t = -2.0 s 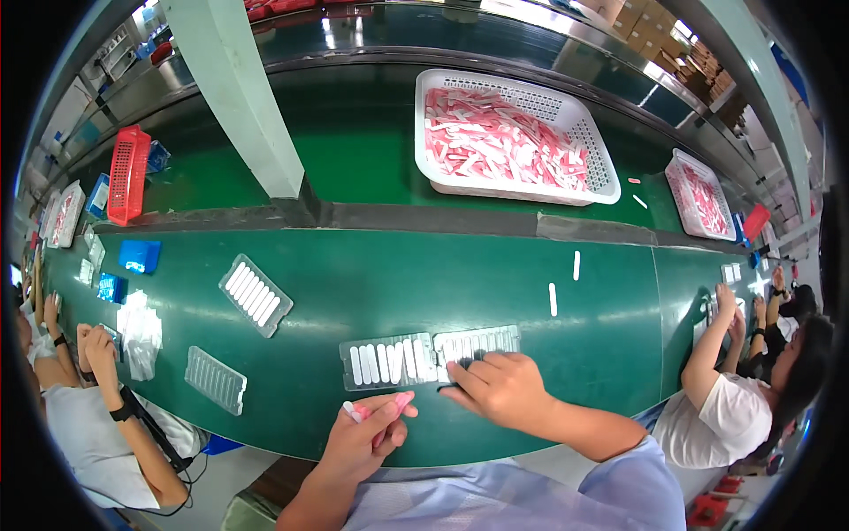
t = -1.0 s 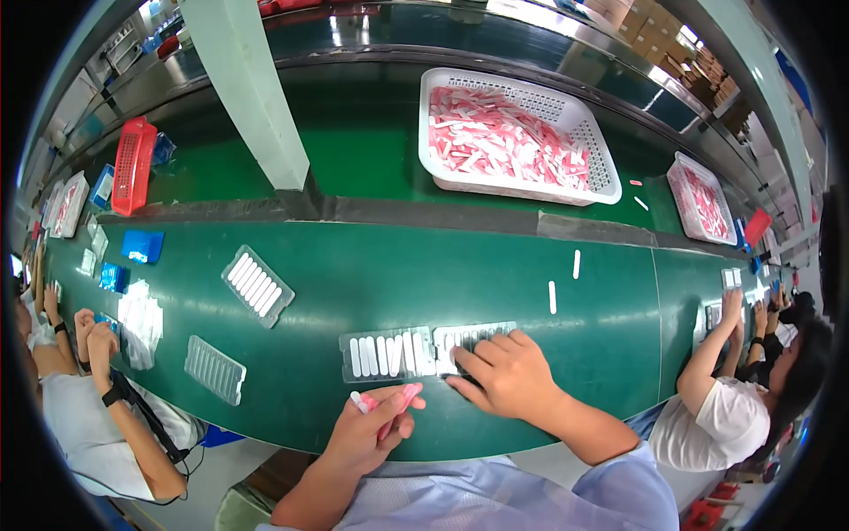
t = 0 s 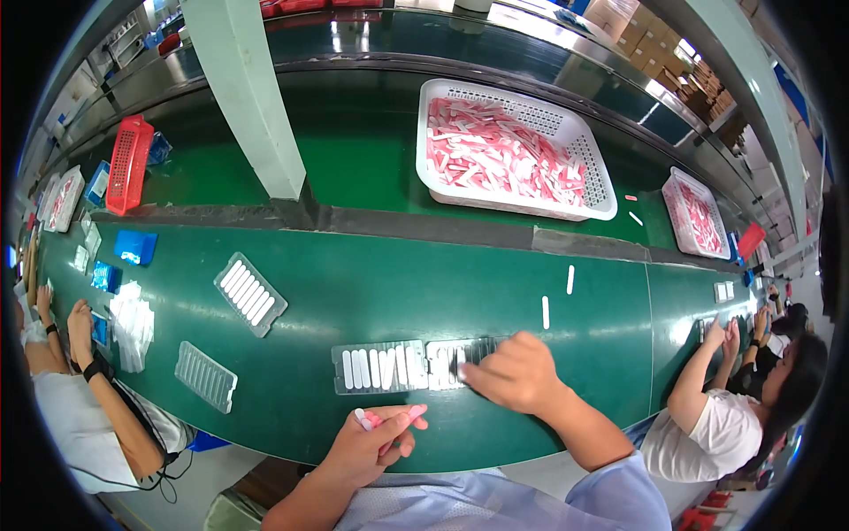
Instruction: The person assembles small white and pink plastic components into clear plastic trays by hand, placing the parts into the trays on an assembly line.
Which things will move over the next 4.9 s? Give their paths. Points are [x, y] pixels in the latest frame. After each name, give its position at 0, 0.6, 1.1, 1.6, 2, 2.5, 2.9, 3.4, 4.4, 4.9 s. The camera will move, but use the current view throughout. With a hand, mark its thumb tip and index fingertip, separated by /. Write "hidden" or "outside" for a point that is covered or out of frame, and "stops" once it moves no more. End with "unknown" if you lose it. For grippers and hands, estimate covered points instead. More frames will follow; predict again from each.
pink and white plastic strip: hidden hidden hidden hidden hidden hidden hidden [483, 378] [450, 396] [408, 422]
left hand: [404, 415]/[422, 410] [401, 416]/[418, 409] [401, 415]/[418, 408] [401, 415]/[418, 409] [398, 414]/[415, 407] [413, 417]/[428, 414] [420, 414]/[435, 411] [422, 418]/[439, 414] [424, 420]/[441, 415] [412, 434]/[430, 397]
right hand: [481, 373]/[473, 369] [473, 393]/[464, 377] [464, 406]/[457, 372] [477, 409]/[454, 374] [471, 406]/[456, 376] [482, 373]/[488, 365] [467, 406]/[464, 383] [497, 370]/[495, 368] [470, 391]/[468, 387] [489, 394]/[491, 377]

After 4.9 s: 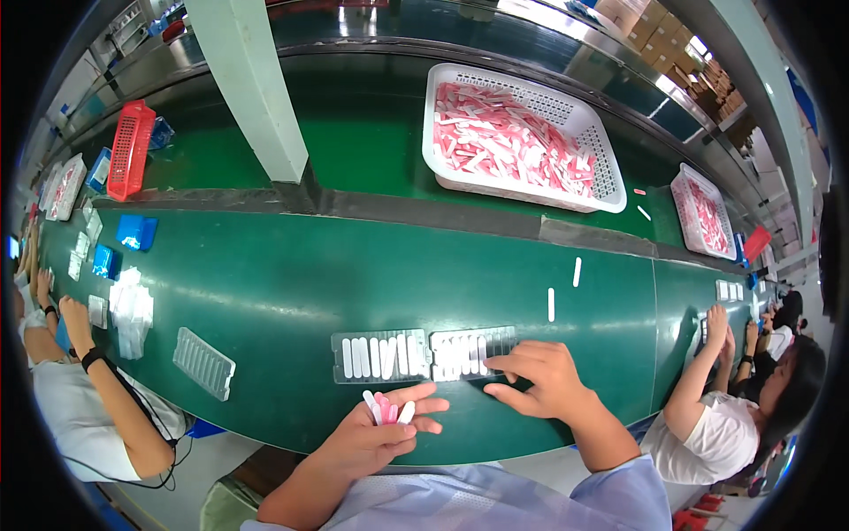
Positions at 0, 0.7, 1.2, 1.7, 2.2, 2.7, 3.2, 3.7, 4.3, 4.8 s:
bunch of pink and white plastic strips: [387, 410] [404, 425] [403, 426] [402, 432] [405, 421] [398, 417] [402, 415] [406, 421] [414, 421] [419, 417]
pink and white plastic strip: hidden hidden [426, 427] [443, 432] [473, 390] [501, 347] [490, 355] stops
left hand: [411, 425]/[430, 387] [436, 446]/[429, 379] [434, 438]/[444, 395] [434, 434]/[438, 453] [436, 423]/[454, 426] [425, 413]/[441, 409] [431, 409]/[446, 409] [437, 418]/[453, 414] [453, 422]/[462, 419] [453, 416]/[466, 411]
right hand: [490, 386]/[494, 369] [439, 439]/[421, 426] [452, 429]/[450, 419] [447, 443]/[435, 425] [455, 413]/[446, 415] [513, 346]/[509, 343] [497, 352]/[486, 318] [500, 361]/[496, 363] [515, 373]/[511, 361] [503, 393]/[500, 370]

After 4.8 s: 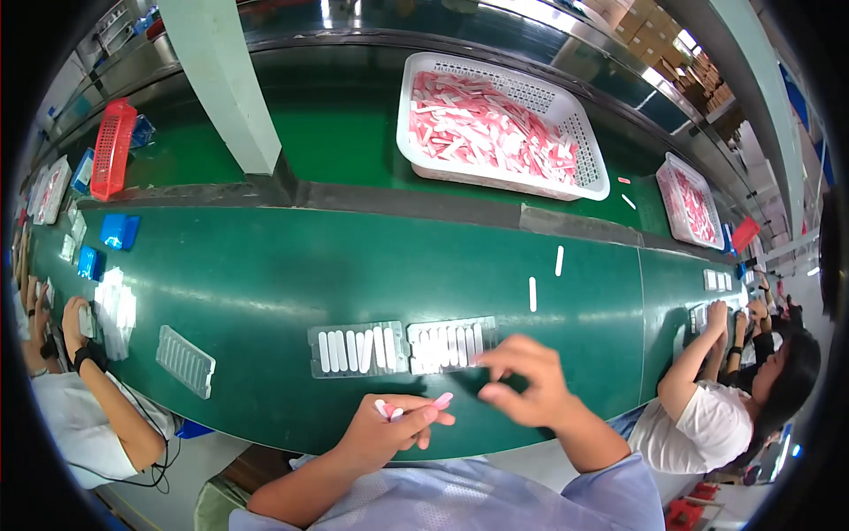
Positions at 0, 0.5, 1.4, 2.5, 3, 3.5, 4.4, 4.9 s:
clear plastic slotted tray: [357, 349] [357, 349] [360, 348] [361, 348] [357, 350] [359, 343] [176, 336] [178, 334]
clear plastic slotted tray: [452, 345] [453, 343] [458, 344] [454, 350] [452, 348] [449, 345] [244, 317] [238, 319]
clear plastic slotted tray: [186, 361] [186, 361] [186, 361] [186, 361] [186, 361] [186, 361] [311, 389] [309, 394]
clear plastic slotted tray: hidden [166, 281] [166, 281] [166, 281] [166, 281] [166, 281] [166, 281] [172, 262]
bunch of pink and white plastic strips: [399, 412] [455, 409] [363, 389] [344, 384] [308, 374] [217, 338] [304, 405] [306, 408]
left hand: [434, 411]/[447, 405] [466, 415]/[470, 378] [377, 388]/[372, 352] [357, 376]/[348, 352] [334, 363]/[328, 343] [229, 321]/[222, 296] [323, 388]/[296, 372] [325, 389]/[300, 369]
right hand: [484, 386]/[480, 362] [493, 374]/[493, 353] [456, 387]/[449, 346] [398, 390]/[377, 342] [439, 378]/[438, 309] [472, 373]/[470, 321] [260, 344]/[240, 296] [176, 290]/[175, 220]

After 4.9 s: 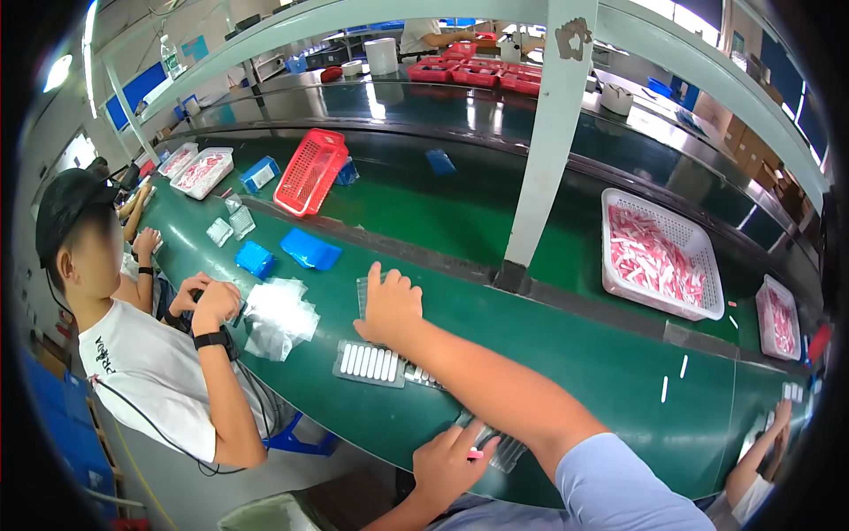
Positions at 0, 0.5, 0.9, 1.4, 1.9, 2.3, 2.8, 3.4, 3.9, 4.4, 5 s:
clear plastic slotted tray: [491, 441] [495, 435] [536, 423] [536, 423] [556, 416] [575, 411] stops
clear plastic slotted tray: [377, 300] [535, 361] [602, 423] [601, 426] [623, 427] [634, 422] stops
bunch of pink and white plastic strips: [474, 454] [462, 451] [448, 413] [434, 415] [500, 424] [511, 441] [512, 458] [517, 465] [489, 457] [501, 464] [492, 460]
left hand: [497, 441]/[484, 421] [486, 465]/[474, 421] [489, 418]/[456, 379] [475, 427]/[454, 378] [527, 443]/[510, 403] [533, 450]/[541, 420] [537, 458]/[545, 449] [538, 470]/[548, 447] [517, 459]/[514, 436] [522, 469]/[534, 449] [511, 463]/[520, 446]
right hand: [364, 324]/[384, 265] [559, 392]/[549, 316] [613, 448]/[620, 393] [598, 453]/[609, 402] [611, 450]/[621, 398] [609, 450]/[623, 406] [573, 464]/[572, 443] [558, 457]/[558, 452] [571, 413]/[576, 411] [551, 451]/[548, 440] [568, 408]/[563, 401]

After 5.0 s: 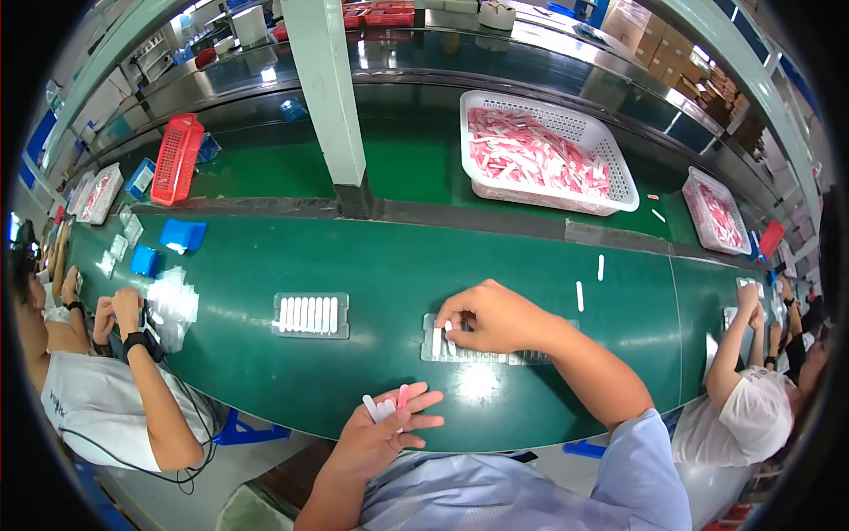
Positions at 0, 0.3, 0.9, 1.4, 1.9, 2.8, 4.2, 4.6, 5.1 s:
bunch of pink and white plastic strips: [387, 408] [387, 409] [395, 418] [393, 415] [408, 420] [400, 412] [404, 414] [404, 416] [414, 416]
pink and white plastic strip: hidden hidden [444, 367] [453, 339] stops
pink and white plastic strip: hidden hidden hidden hidden [422, 418] [462, 338] stops
left hand: [406, 408]/[418, 386] [406, 413]/[420, 387] [419, 425]/[442, 399] [416, 430]/[430, 392] [429, 434]/[450, 396] [419, 402]/[434, 399] [421, 410]/[439, 404] [423, 414]/[441, 406] [433, 412]/[451, 408]
right hand: [456, 336]/[449, 329] [452, 337]/[438, 302] [460, 350]/[458, 352] [455, 339]/[443, 303] [430, 413]/[431, 400] [475, 366]/[469, 339] [490, 323]/[488, 324] [473, 339]/[474, 315] [457, 390]/[453, 367]

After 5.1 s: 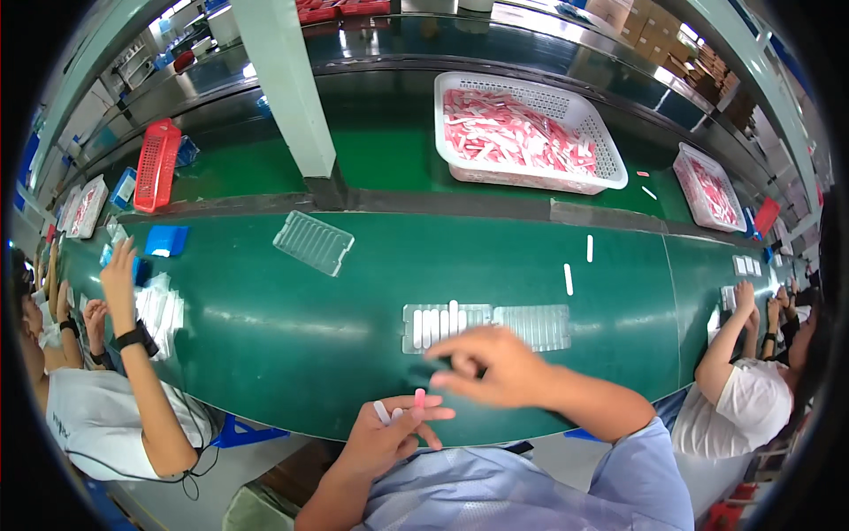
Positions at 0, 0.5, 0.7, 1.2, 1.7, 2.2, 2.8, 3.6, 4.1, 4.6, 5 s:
bunch of pink and white plastic strips: [401, 410] [436, 374] [440, 378] [421, 384] [403, 382] [387, 416] [382, 418] [410, 408] [432, 397] [427, 383] [427, 382]
pink and white plastic strip: hidden hidden hidden hidden hidden hidden hidden hidden [453, 371] [519, 328] [505, 331]
left hand: [419, 406]/[438, 401] [448, 360]/[451, 343] [444, 369]/[448, 343] [430, 368]/[435, 343] [423, 383]/[427, 362] [385, 412]/[410, 397] [373, 411]/[399, 418] [412, 407]/[417, 386] [438, 397]/[444, 374] [429, 383]/[437, 373] [429, 385]/[434, 370]
right hand: [441, 383]/[435, 360] [483, 324]/[486, 319] [469, 326]/[467, 302] [476, 325]/[476, 304] [494, 331]/[482, 319] [498, 317]/[490, 309] [487, 330]/[483, 323] [473, 364]/[464, 351] [466, 363]/[461, 359] [531, 313]/[530, 313] [511, 325]/[505, 290]

